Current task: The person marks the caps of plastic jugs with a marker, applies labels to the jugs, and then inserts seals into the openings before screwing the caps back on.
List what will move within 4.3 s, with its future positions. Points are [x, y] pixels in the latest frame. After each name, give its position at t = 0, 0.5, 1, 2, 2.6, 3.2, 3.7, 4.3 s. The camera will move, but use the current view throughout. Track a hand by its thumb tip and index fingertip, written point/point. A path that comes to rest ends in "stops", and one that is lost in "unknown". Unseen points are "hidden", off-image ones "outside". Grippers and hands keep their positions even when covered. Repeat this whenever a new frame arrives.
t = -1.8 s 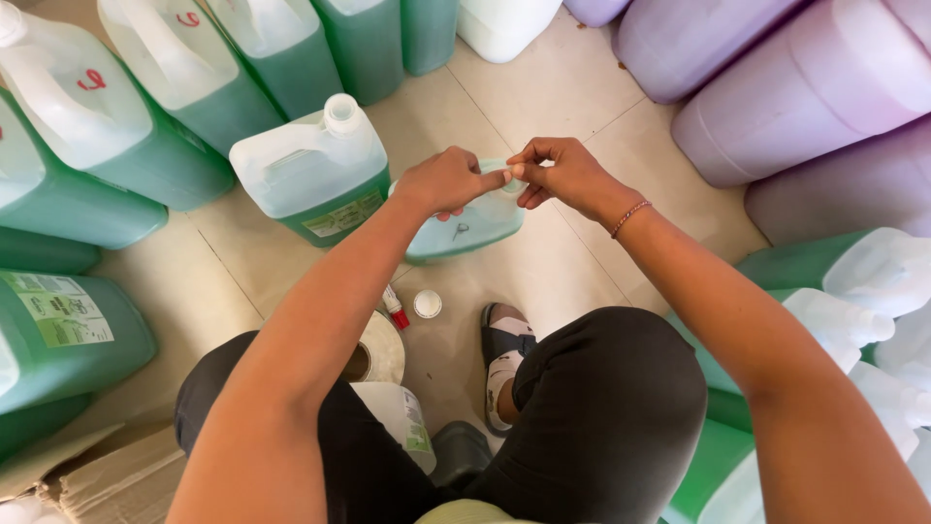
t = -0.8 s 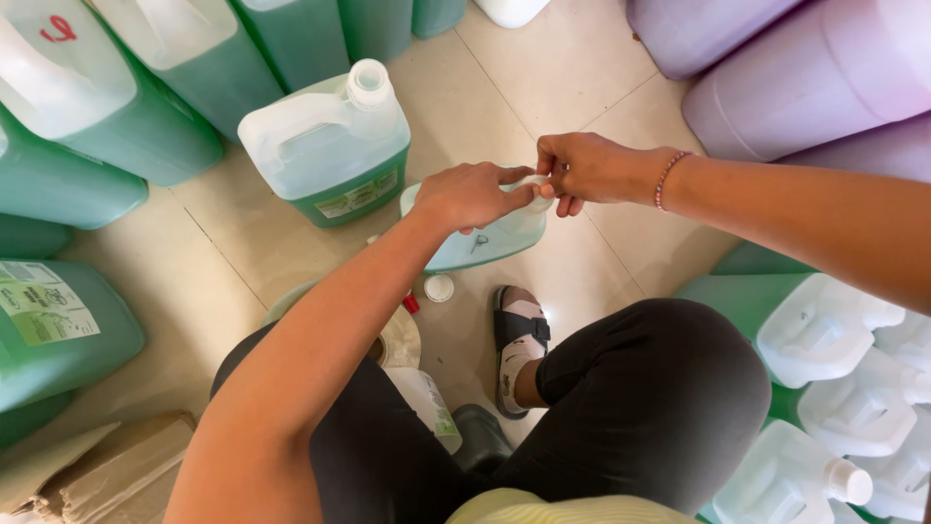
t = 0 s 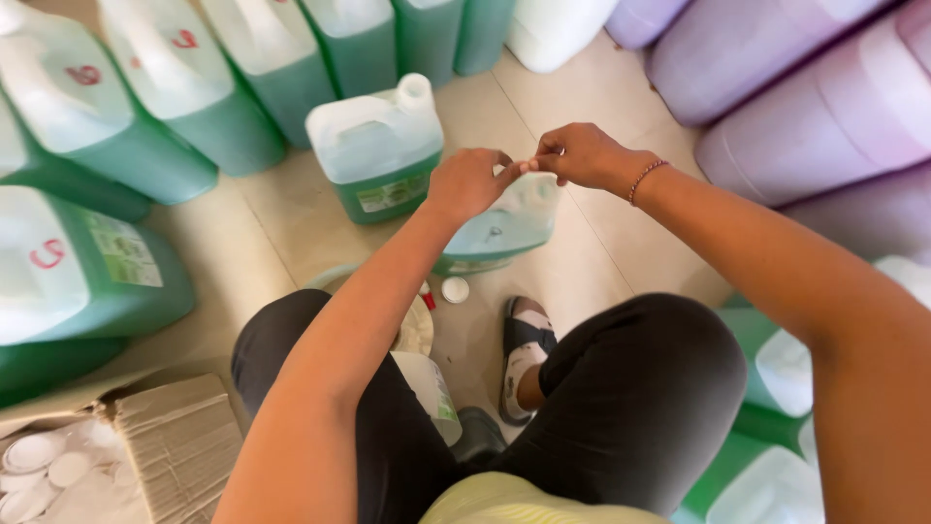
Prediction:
white screw cap: [455, 290] [455, 290] [455, 290] [455, 290] [455, 290] [442, 287] [442, 280] [477, 151]
translucent inner seal plug: [544, 180] [521, 181] [521, 181] [521, 181] [521, 181] [521, 181] [521, 181] hidden
translucent inner seal plug: [525, 166] [399, 75] [402, 79] [409, 89] [382, 81] stops
left hand: [523, 166]/[505, 161] [395, 85]/[394, 73] [400, 92]/[400, 89] [413, 96]/[405, 92] [397, 223]/[394, 205] [449, 323]/[435, 300] [460, 309]/[441, 294] [447, 241]/[431, 206]
right hand: [530, 169]/[547, 171] [410, 84]/[413, 78] [414, 83]/[418, 84] [414, 88]/[421, 88] [394, 192]/[399, 193] [449, 313]/[432, 292] [438, 288]/[437, 273] [446, 180]/[457, 153]

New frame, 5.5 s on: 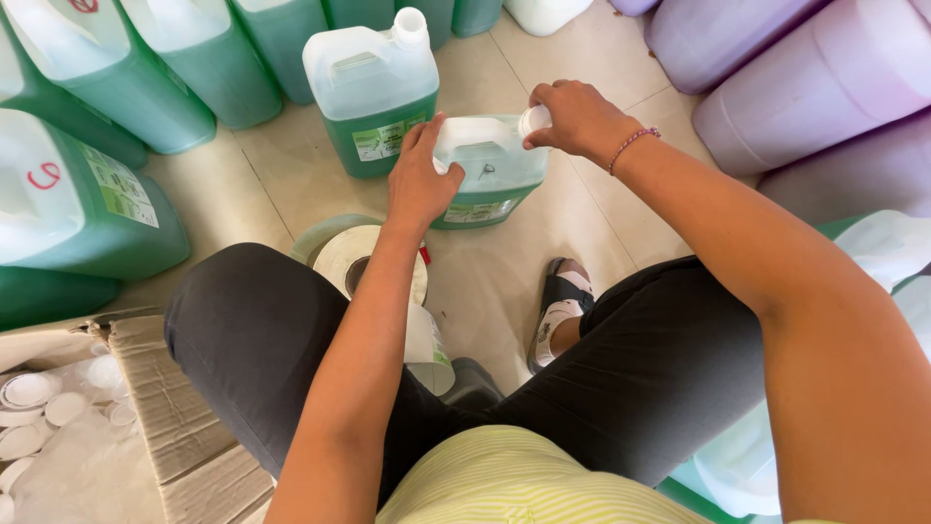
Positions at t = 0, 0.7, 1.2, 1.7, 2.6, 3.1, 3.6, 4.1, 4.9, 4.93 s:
left hand: [456, 168]/[438, 113] [460, 179]/[439, 111] [461, 179]/[437, 112] [467, 173]/[441, 113] [470, 170]/[444, 115] [467, 154]/[446, 117] stops

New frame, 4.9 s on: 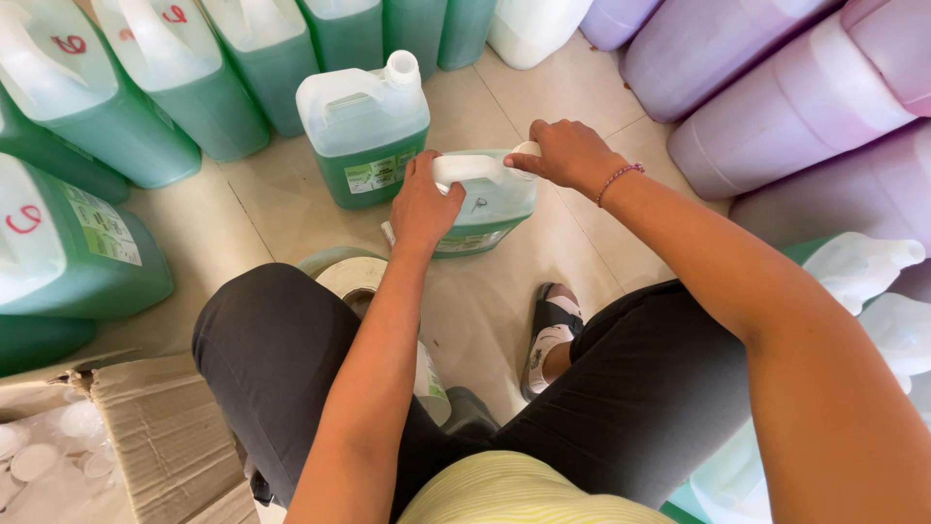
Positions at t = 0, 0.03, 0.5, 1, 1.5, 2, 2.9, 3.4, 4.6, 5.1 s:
right hand: [506, 166]/[538, 149] [506, 167]/[537, 147] [505, 169]/[536, 147] [514, 180]/[526, 143] [501, 165]/[534, 146] [511, 164]/[530, 153] [533, 174]/[514, 148] [525, 170]/[525, 142] [520, 183]/[532, 151] [519, 181]/[531, 148]

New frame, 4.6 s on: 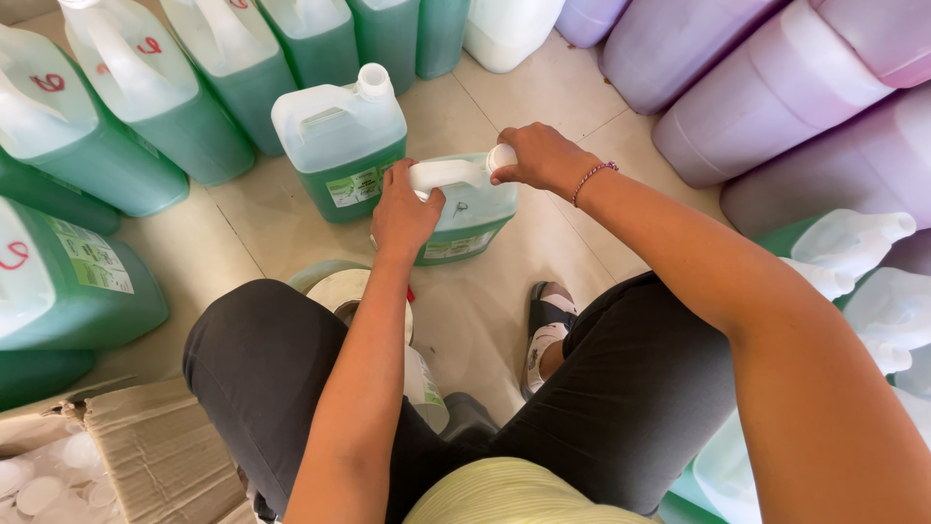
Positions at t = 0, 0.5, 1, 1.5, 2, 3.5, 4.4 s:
right hand: [495, 185]/[505, 153] [494, 183]/[504, 150] [504, 180]/[483, 156] [488, 180]/[500, 150] [494, 176]/[494, 141] [481, 171]/[521, 153] [497, 175]/[504, 146]

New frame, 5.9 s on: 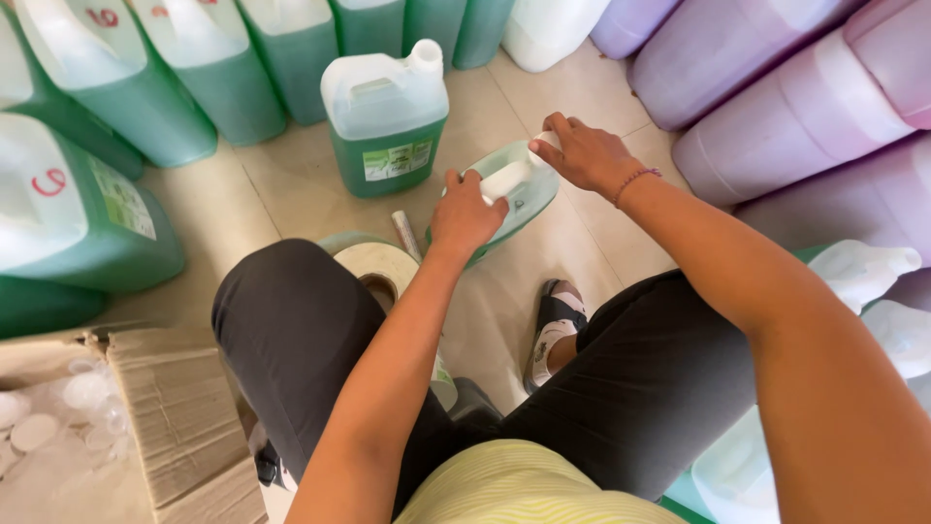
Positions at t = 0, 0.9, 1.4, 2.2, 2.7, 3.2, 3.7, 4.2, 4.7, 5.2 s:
green-liquid jug with dark mark: [502, 196] [494, 199] [491, 195] [493, 198] [501, 199] [489, 194] [490, 198] [482, 196] stops
white screw cap: [545, 144] [524, 141] [520, 139] [524, 143] [532, 145] [520, 134] [521, 143] [510, 137] stops
left hand: [504, 203]/[478, 183] [511, 204]/[491, 188] [510, 205]/[489, 189] [515, 210]/[490, 194] [519, 212]/[493, 196] [515, 207]/[486, 194] [519, 210]/[490, 197] [516, 210]/[485, 195] [511, 211]/[479, 196] [517, 209]/[487, 195]
right hand: [534, 142]/[555, 130] [522, 142]/[542, 127] [519, 145]/[546, 127] [518, 150]/[542, 133] [519, 128]/[551, 124] [513, 135]/[545, 121] [521, 138]/[545, 127] [513, 134]/[542, 119] [504, 122]/[533, 118] [509, 143]/[537, 123]

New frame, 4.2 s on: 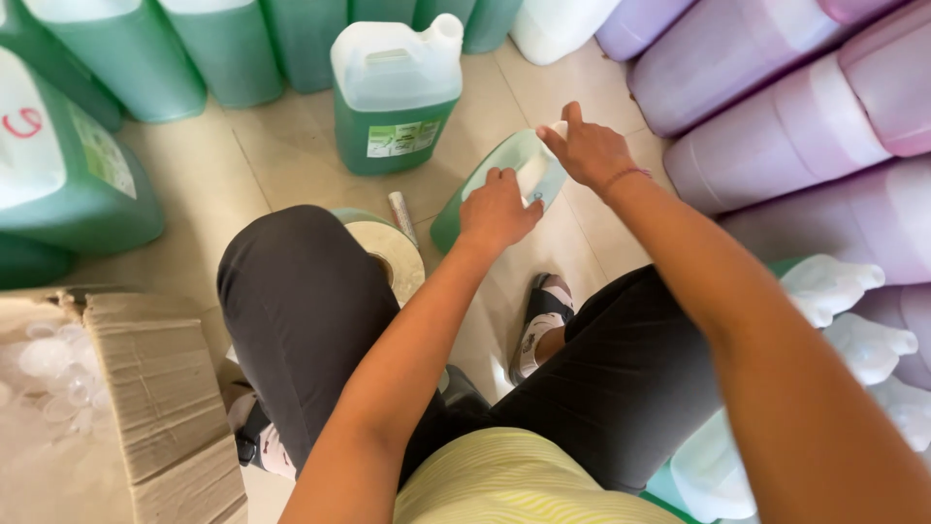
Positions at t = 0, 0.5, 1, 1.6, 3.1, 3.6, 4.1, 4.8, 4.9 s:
green-liquid jug with dark mark: [503, 189] [498, 187] [501, 189] [511, 189] [512, 202] [504, 216] stops
white screw cap: hidden hidden hidden hidden hidden hidden [458, 112] [445, 39] [444, 40]
left hand: [540, 206]/[511, 188] [533, 207]/[503, 189] [540, 206]/[511, 188] [548, 208]/[517, 187] [555, 227]/[525, 197] [555, 178]/[518, 144] [433, 97]/[460, 113] [381, 53]/[371, 21] [380, 51]/[371, 24]
right hand: [545, 133]/[573, 124] [534, 121]/[562, 121] [538, 141]/[566, 127] [548, 120]/[578, 123] [566, 122]/[585, 132] [551, 119]/[582, 121] [451, 135]/[441, 80] [458, 58]/[434, 24] [454, 59]/[433, 27]

